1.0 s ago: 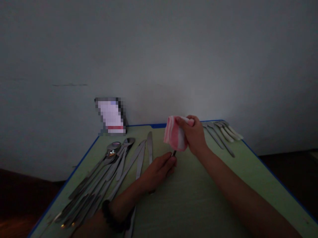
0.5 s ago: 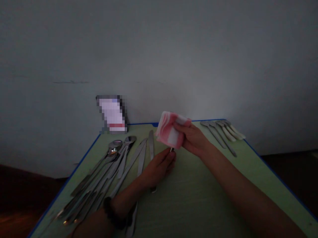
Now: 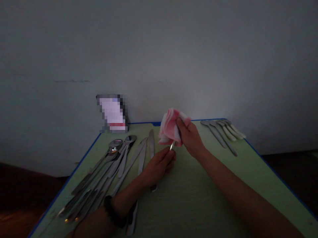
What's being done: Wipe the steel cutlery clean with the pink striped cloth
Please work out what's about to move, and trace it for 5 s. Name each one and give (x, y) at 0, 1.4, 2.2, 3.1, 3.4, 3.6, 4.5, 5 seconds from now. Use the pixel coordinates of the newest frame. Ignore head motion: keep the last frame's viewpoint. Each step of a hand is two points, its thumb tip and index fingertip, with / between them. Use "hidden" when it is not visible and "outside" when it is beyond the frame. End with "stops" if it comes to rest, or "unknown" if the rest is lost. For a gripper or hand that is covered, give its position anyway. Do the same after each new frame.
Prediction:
pink and white striped cloth: (172, 127) (174, 119) (170, 126) (178, 122) (172, 129) (170, 130) (170, 130) (181, 120)
small round steel spoon: (172, 145) (172, 141) (171, 144) (174, 142) (173, 145) (171, 146) (171, 145) (178, 141)
right hand: (178, 121)/(176, 130) (184, 113)/(179, 120) (177, 121)/(177, 130) (183, 118)/(187, 129) (182, 122)/(182, 136) (178, 126)/(176, 138) (179, 126)/(176, 139) (189, 116)/(187, 126)

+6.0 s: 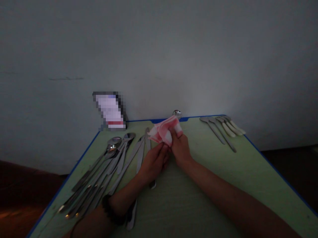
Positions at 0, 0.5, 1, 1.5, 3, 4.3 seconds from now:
pink and white striped cloth: (165, 130) (164, 132) (163, 132) (164, 133) (167, 132) (173, 131)
small round steel spoon: (169, 135) (169, 134) (168, 132) (167, 135) (170, 147) (170, 148)
left hand: (169, 147)/(169, 155) (171, 148)/(169, 156) (168, 145)/(165, 158) (169, 146)/(166, 160) (173, 151)/(172, 162) (170, 153)/(166, 168)
right hand: (172, 129)/(170, 140) (169, 131)/(169, 141) (168, 132)/(168, 141) (169, 132)/(168, 142) (174, 127)/(171, 134) (176, 126)/(174, 127)

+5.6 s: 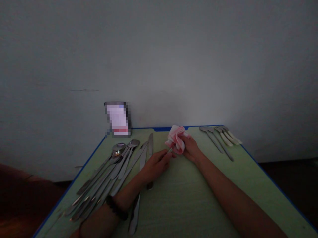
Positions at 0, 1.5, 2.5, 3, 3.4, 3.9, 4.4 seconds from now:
pink and white striped cloth: (176, 139) (173, 141) (168, 144) (183, 133) (171, 141) stops
small round steel spoon: (170, 151) (169, 153) (168, 158) (169, 147) (171, 135) (224, 122) (218, 133)
left hand: (172, 155)/(174, 161) (171, 159)/(164, 171) (175, 171)/(166, 181) (171, 170)/(161, 179) (177, 155)/(170, 164) (208, 155)/(214, 148) (205, 153)/(207, 145)
right hand: (179, 135)/(177, 136) (178, 133)/(173, 141) (171, 138)/(168, 144) (188, 128)/(183, 137) (184, 130)/(178, 133) (220, 120)/(219, 127) (218, 131)/(215, 129)

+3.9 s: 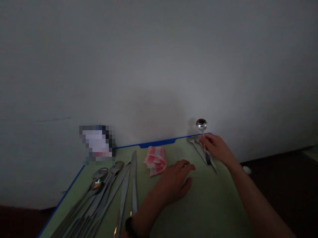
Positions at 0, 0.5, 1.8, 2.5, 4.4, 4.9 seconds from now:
small round steel spoon: (204, 140) (204, 146) (205, 147) hidden hidden (206, 150)
left hand: (189, 179)/(195, 170) (189, 172)/(192, 162) (189, 172)/(191, 162) (189, 171)/(192, 161) (189, 173)/(192, 163) (172, 188)/(169, 189)
right hand: (200, 138)/(200, 145) (202, 145)/(200, 141) (201, 145)/(202, 144) (199, 151)/(201, 150) (198, 150)/(199, 150) (179, 161)/(177, 151)

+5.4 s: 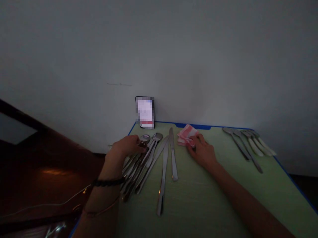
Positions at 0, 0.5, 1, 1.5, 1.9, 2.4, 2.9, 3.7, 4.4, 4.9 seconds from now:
pink and white striped cloth: (187, 136) (188, 135) (188, 136) (190, 137) (190, 137) (202, 136) (219, 134) (209, 138) (222, 177) (232, 173)
long steel spoon: (132, 159) (134, 162) (134, 155) (126, 150) (127, 149) (158, 140) (169, 141) (185, 140) (194, 159) (205, 156)
left hand: (144, 150)/(138, 146) (136, 156)/(136, 156) (140, 150)/(141, 151) (130, 149)/(133, 146) (131, 148)/(133, 147) (164, 142)/(169, 141) (176, 141)/(174, 146) (192, 142)/(193, 143) (200, 166)/(197, 163) (213, 162)/(210, 158)

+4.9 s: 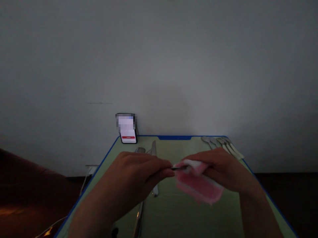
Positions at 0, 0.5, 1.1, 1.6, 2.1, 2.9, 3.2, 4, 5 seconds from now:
pink and white striped cloth: (198, 181) (199, 145) (207, 141) (210, 192) (216, 177) (193, 179) (189, 180) (199, 165) (204, 141)
long steel spoon: (171, 169) (176, 158) (186, 155) (185, 172) (192, 159) (194, 166) (188, 164) (179, 159) (163, 154)
left hand: (172, 174)/(173, 171) (175, 163)/(175, 160) (186, 161)/(184, 161) (156, 143)/(162, 165) (170, 162)/(171, 165) (176, 167)/(174, 174) (180, 168)/(172, 175) (174, 164)/(173, 172) (159, 159)/(158, 167)
right hand: (194, 169)/(179, 164) (213, 136)/(199, 145) (213, 135)/(205, 145) (201, 180)/(192, 181) (207, 169)/(204, 173) (189, 170)/(184, 171) (185, 172)/(181, 170) (194, 155)/(190, 154) (219, 131)/(201, 132)

